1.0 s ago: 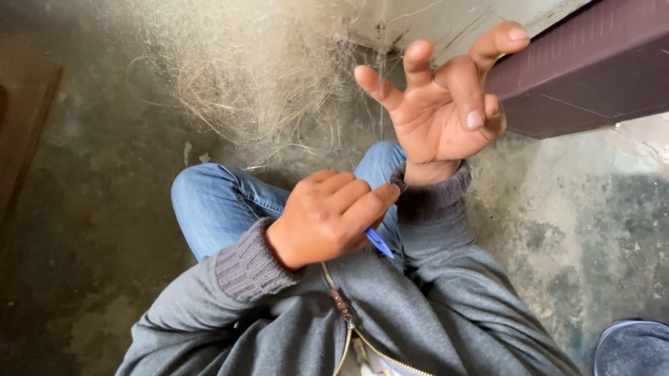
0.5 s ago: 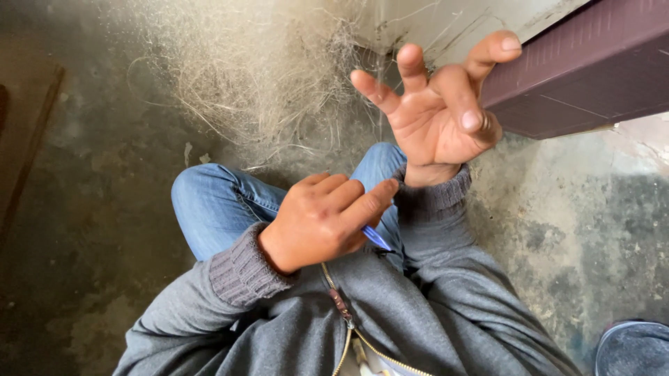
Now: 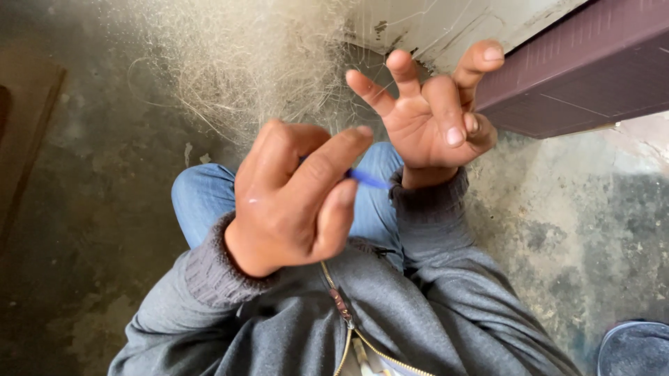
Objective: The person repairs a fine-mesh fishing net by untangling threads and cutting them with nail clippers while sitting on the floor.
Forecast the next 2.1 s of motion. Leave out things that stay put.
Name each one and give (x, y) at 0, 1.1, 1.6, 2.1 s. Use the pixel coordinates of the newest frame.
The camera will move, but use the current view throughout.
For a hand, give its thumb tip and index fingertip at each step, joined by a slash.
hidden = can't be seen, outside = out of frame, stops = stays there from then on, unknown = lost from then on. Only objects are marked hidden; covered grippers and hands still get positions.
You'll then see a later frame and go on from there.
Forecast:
blue plastic netting needle: (358, 175) (567, 309) (449, 156) (372, 62)
left hand: (342, 179)/(362, 131) (540, 289)/(545, 274) (418, 142)/(424, 121) (350, 67)/(350, 62)
right hand: (465, 120)/(489, 59) (435, 121)/(446, 56) (470, 64)/(447, 51) (479, 73)/(443, 56)

